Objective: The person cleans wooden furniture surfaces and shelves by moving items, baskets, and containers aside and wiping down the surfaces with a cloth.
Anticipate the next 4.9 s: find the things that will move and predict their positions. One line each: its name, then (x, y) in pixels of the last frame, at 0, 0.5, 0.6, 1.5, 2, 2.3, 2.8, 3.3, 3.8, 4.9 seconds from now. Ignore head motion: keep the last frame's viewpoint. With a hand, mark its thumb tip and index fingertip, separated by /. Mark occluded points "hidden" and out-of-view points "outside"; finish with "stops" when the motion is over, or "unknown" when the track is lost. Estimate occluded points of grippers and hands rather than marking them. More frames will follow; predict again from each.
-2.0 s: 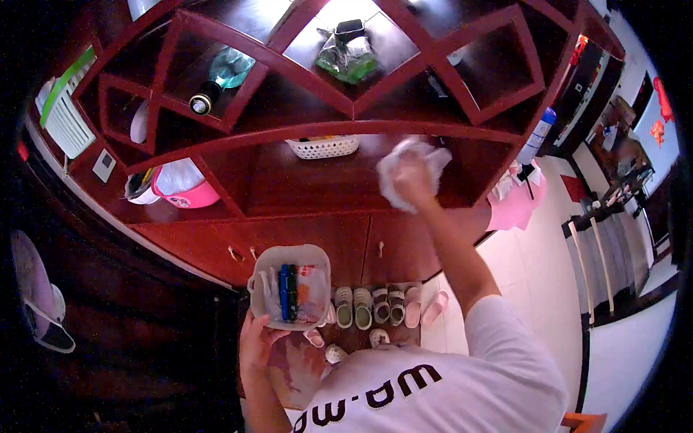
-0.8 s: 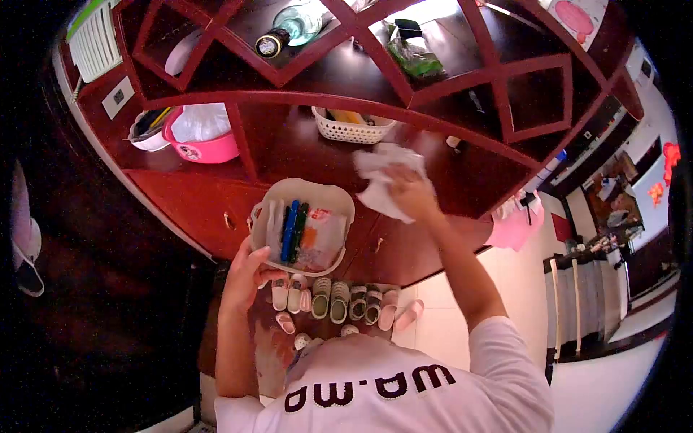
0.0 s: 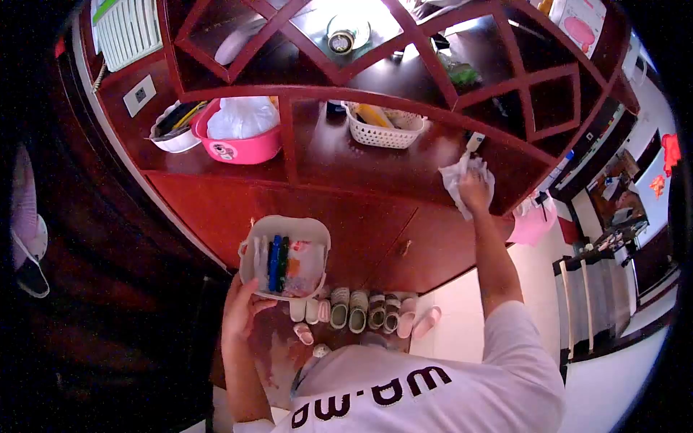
white cleaning cloth: (466, 184) (407, 179) (428, 176) (486, 214) (455, 306) (451, 304) (433, 285) (425, 186) (376, 163) (328, 133)
beige square bin with pens: (285, 258) (299, 250) (287, 259) (428, 206) (477, 176) stops
white perforated basket: (384, 124) (384, 124) (384, 124) (384, 124) (384, 124) (384, 124) (390, 144) (336, 252) (306, 296) (319, 295)
left hand: (254, 278)/(254, 264) (263, 270)/(264, 255) (253, 280)/(252, 265) (394, 205)/(391, 196) (473, 180)/(459, 178) (399, 124)/(372, 130) (366, 143)/(366, 142) (285, 278)/(282, 253) (269, 332)/(262, 309) (290, 329)/(280, 310)
right hand: (450, 175)/(455, 167) (401, 178)/(400, 167) (413, 172)/(416, 161) (487, 223)/(489, 212) (476, 299)/(463, 294) (472, 298)/(459, 294) (460, 272)/(442, 269) (421, 180)/(428, 166) (372, 158)/(370, 146) (319, 136)/(327, 120)

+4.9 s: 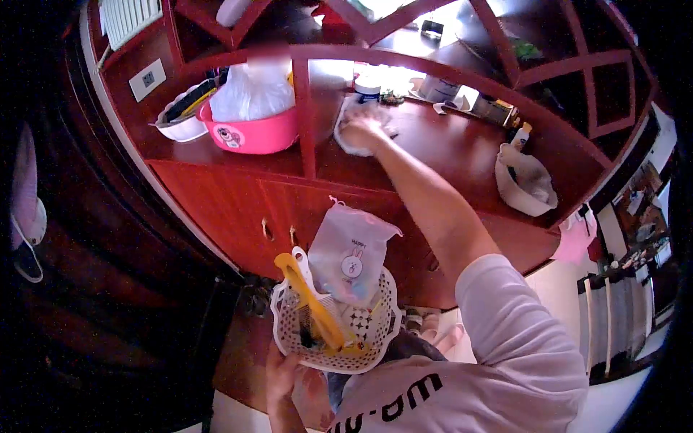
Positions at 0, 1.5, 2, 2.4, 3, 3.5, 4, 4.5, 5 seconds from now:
white cleaning cloth: (355, 126) (395, 183) (362, 135) (359, 170) (478, 220) (467, 217) (369, 171) (353, 182) (445, 199)
white perforated basket: (336, 315) (300, 321) (272, 357) (285, 338) (451, 149) (467, 141) stops
left hand: (298, 353)/(287, 330) (250, 363)/(242, 330) (235, 399)/(218, 370) (232, 386)/(220, 346) (393, 159)/(389, 147) (448, 130)/(424, 127) (298, 276)/(300, 263) (258, 330)/(258, 320) (276, 307)/(278, 295)
right hand: (345, 128)/(354, 112) (397, 176)/(391, 163) (343, 128)/(350, 112) (346, 174)/(339, 155) (470, 217)/(472, 197) (462, 230)/(462, 204) (349, 159)/(349, 136) (328, 183)/(335, 157) (424, 193)/(429, 185)

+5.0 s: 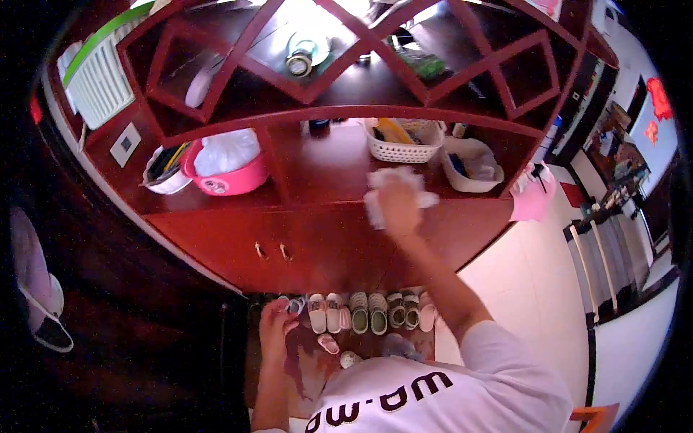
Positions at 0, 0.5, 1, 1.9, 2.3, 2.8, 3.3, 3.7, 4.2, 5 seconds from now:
white cleaning cloth: (396, 196) (423, 201) (348, 202) (420, 199) (336, 195) (324, 162) (345, 180) (331, 199) (326, 182) (295, 226)
pink tub with plastic bags: (225, 163) (225, 163) (225, 163) (225, 163) (225, 163) (225, 163) (225, 163) (225, 163) (223, 164) (172, 255)
left hand: (284, 310)/(283, 300) (281, 245)/(278, 224) (304, 220)/(309, 194) (303, 229)/(303, 189) (299, 234)/(286, 205) (242, 293)/(258, 278) (258, 268)/(280, 254) (244, 246)/(268, 237) (191, 167)/(203, 174) (153, 287)/(166, 282)
right hand: (378, 195)/(381, 187) (408, 209)/(411, 190) (341, 205)/(341, 188) (416, 187)/(419, 177) (318, 195)/(316, 176) (305, 159)/(307, 144) (332, 174)/(329, 157) (325, 201)/(316, 184) (302, 177)/(308, 159) (291, 218)/(294, 211)

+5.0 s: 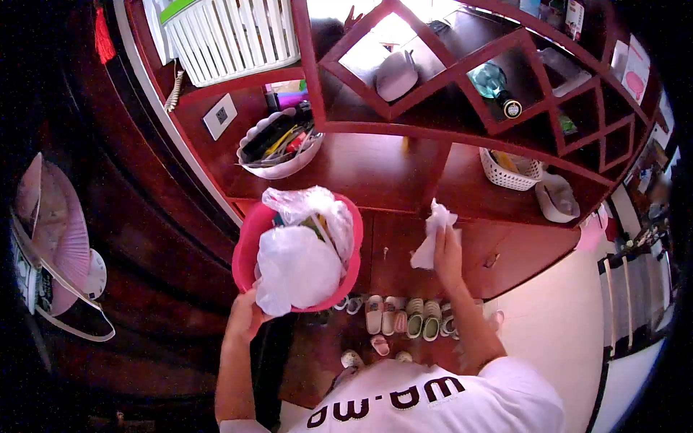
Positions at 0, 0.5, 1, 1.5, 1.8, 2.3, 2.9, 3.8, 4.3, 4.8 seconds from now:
white cleaning cloth: (434, 235) (381, 178) (345, 174) (347, 155) (357, 145) (387, 179) (388, 163) (371, 163) (352, 136) (379, 163)
pink tub with plastic bags: (298, 251) (286, 278) (282, 276) (281, 282) (279, 280) (285, 280) (277, 290) (278, 299) (286, 307) (289, 277)
left hand: (260, 284)/(272, 278) (256, 316)/(261, 305) (250, 309)/(253, 300) (252, 312)/(258, 306) (250, 311)/(256, 304) (255, 312)/(260, 306) (253, 323)/(257, 316) (251, 333)/(252, 322) (259, 339)/(262, 334) (254, 315)/(257, 306)
right hand: (434, 228)/(432, 221) (370, 167)/(383, 152) (335, 162)/(337, 149) (330, 149)/(329, 135) (348, 143)/(355, 139) (380, 164)/(391, 153) (377, 152)/(386, 142) (359, 148)/(367, 141) (337, 133)/(340, 124) (369, 154)/(373, 149)

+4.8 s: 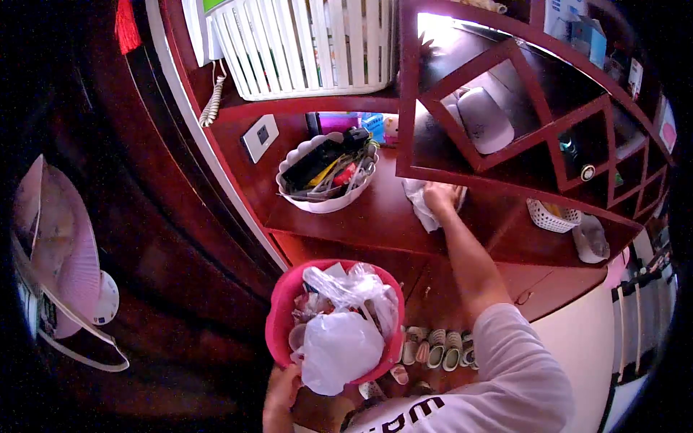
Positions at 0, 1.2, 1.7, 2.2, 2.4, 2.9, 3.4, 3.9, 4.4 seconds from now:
white cleaning cloth: (430, 201) (409, 360) (349, 304) (385, 300) (395, 297) (351, 212) (333, 166) (313, 222) (295, 215)
pink tub with plastic bags: (336, 323) (428, 200) (424, 195) stops
white scalloped bowl of tools: (327, 171) (327, 171) (326, 172) (314, 205) (299, 243) (278, 313) (268, 317) (280, 329) (285, 335)
left hand: (297, 362)/(297, 350) (389, 208)/(385, 216) (302, 198)/(308, 196) (280, 242)/(281, 230) (257, 291)/(258, 276) (245, 363)/(242, 349) (264, 312)/(263, 294) (252, 366)/(245, 348) (254, 378)/(253, 366)
right hand: (421, 192)/(423, 185) (422, 364)/(412, 353) (357, 295)/(355, 286) (397, 291)/(390, 290) (404, 288)/(400, 282) (343, 202)/(352, 184) (327, 155)/(340, 145) (307, 222)/(309, 205) (290, 205)/(294, 188)

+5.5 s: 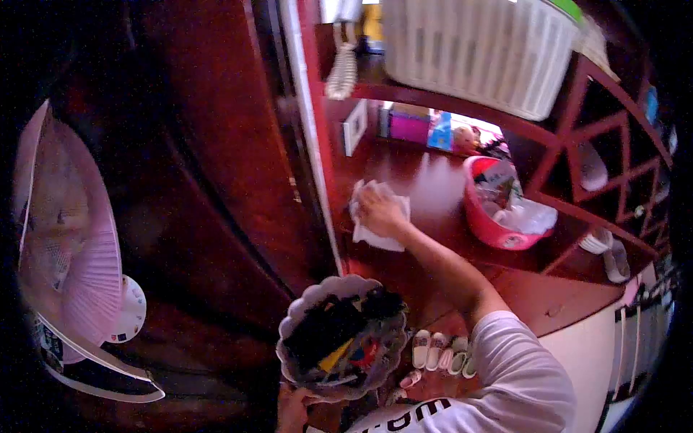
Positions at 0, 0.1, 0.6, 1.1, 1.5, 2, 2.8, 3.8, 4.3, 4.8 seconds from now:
white cleaning cloth: (378, 214) (389, 227) (480, 270) (501, 283) (511, 274) (455, 265) (372, 246) (442, 283) (468, 306) (453, 310)
white scalloped bowl of tools: (342, 338) (344, 338) (400, 290) (413, 213) (410, 182) (411, 176) stops
left hand: (305, 385)/(297, 369) (304, 386)/(297, 371) (346, 358)/(344, 331) (396, 254)/(391, 240) (401, 216)/(392, 208) (372, 263)/(362, 245) (353, 348)/(350, 334) (403, 278)/(421, 278) (447, 310)/(449, 304) (442, 302)/(436, 293)
right hand: (362, 208)/(361, 188) (378, 222)/(376, 202) (474, 268)/(475, 251) (502, 283)/(503, 266) (505, 278)/(511, 261) (459, 275)/(456, 253) (369, 256)/(356, 237) (466, 270)/(443, 262) (503, 287)/(486, 275) (494, 304)/(462, 291)

